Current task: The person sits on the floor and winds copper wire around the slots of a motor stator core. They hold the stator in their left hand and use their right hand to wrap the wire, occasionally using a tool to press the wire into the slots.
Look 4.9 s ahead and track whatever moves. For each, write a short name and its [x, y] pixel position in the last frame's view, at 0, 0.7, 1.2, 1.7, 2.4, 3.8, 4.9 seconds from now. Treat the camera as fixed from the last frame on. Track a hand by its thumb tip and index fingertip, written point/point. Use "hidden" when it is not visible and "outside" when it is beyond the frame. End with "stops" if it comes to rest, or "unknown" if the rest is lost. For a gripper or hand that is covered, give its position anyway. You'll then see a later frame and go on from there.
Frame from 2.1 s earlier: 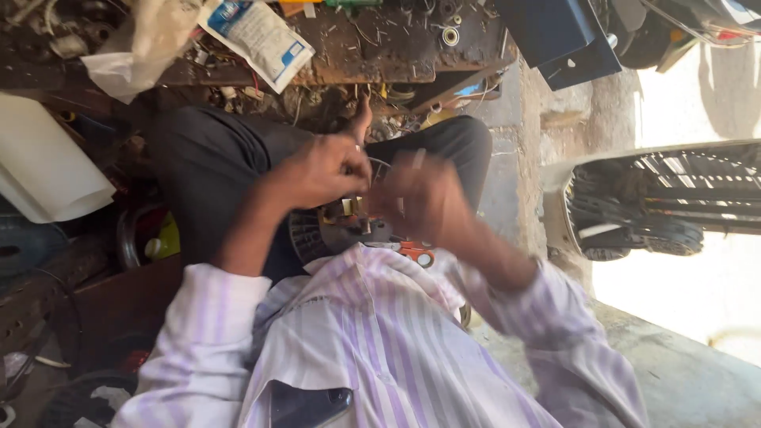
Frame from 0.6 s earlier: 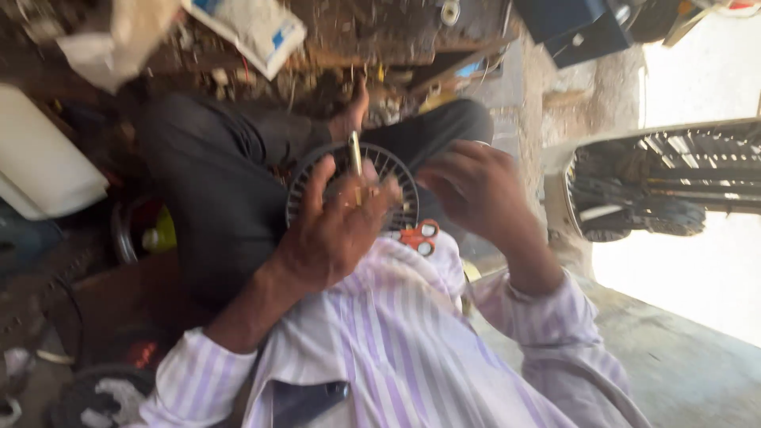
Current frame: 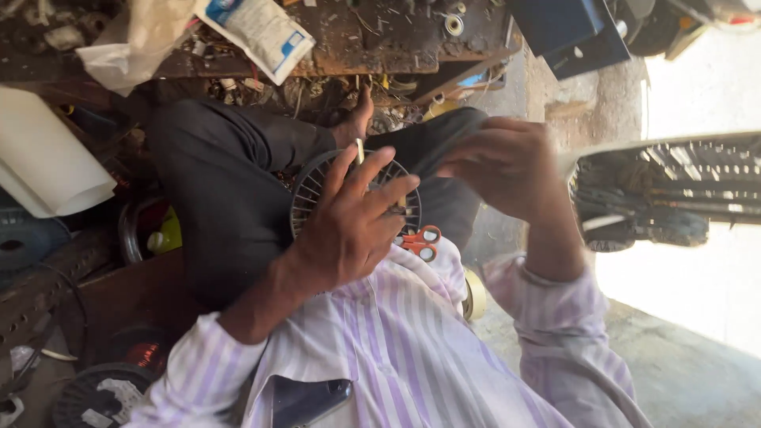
thin copper wire: [430, 177] [400, 210] [376, 236] hidden hidden hidden [386, 265]
left hand: [389, 223]/[386, 216] [363, 190]/[367, 186] [358, 173]/[363, 167] [373, 223]/[368, 216] [362, 233]/[370, 222] [377, 164]/[369, 155] [363, 176]/[364, 171]
right hand: [432, 166]/[438, 154] [391, 259]/[383, 252] [386, 245]/[388, 235] [415, 201]/[424, 194] [411, 209]/[412, 203] [385, 146]/[395, 140] [411, 285]/[410, 278]

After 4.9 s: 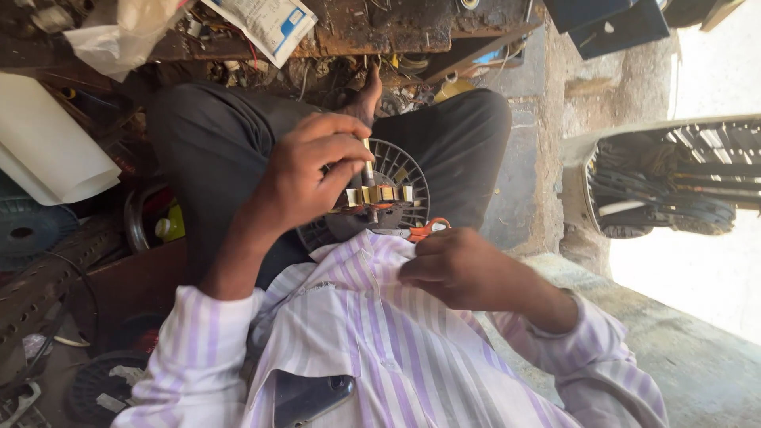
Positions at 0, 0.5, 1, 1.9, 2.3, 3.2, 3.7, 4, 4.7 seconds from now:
motor stator core with metal shaft: [372, 196] [386, 192] [391, 177] [379, 191] [377, 195] [380, 193] [384, 183] stops
thin copper wire: [392, 262] [379, 156] [390, 157] [415, 160] [400, 183] hidden hidden hidden hidden
left hand: [369, 170]/[369, 164] [392, 221]/[395, 203] [412, 205]/[414, 198] [383, 206]/[381, 195] [376, 211]/[382, 199] [375, 200]/[383, 191] [372, 201]/[381, 190] [369, 206]/[378, 193] [371, 201]/[382, 188]
right hand: [418, 283]/[417, 276] [386, 143]/[389, 137] [390, 141]/[396, 137] [398, 199]/[407, 191] [400, 199]/[408, 192] [457, 383]/[459, 336] outside/[492, 408] outside/[483, 410] [471, 281]/[446, 214]

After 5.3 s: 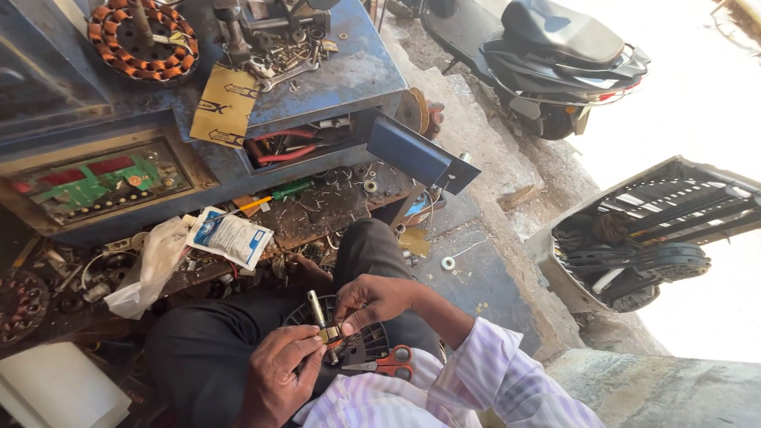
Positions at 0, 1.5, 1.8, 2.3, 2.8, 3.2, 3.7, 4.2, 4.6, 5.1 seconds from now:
motor stator core with metal shaft: [327, 335] [321, 335] [320, 329] [319, 335] [321, 327] [326, 335] [320, 334] [313, 329] [324, 338] [321, 332]
thin copper wire: [344, 319] [347, 365] hidden hidden hidden hidden hidden hidden hidden [339, 361]
left hand: [323, 346]/[317, 339] [323, 320]/[323, 312] [322, 346]/[318, 344] [327, 356]/[330, 340] [324, 343]/[327, 338] [323, 307]/[323, 298] [323, 299]/[314, 297] [320, 329]/[318, 323] [321, 350]/[331, 344] [322, 314]/[323, 308]
right hand: [348, 330]/[341, 327] [364, 360]/[367, 361] [338, 299]/[338, 294] [347, 315]/[344, 309] [360, 353]/[353, 350] [345, 318]/[332, 310] [332, 286]/[332, 284] [339, 290]/[333, 285] [381, 346]/[367, 342] [348, 356]/[346, 354]

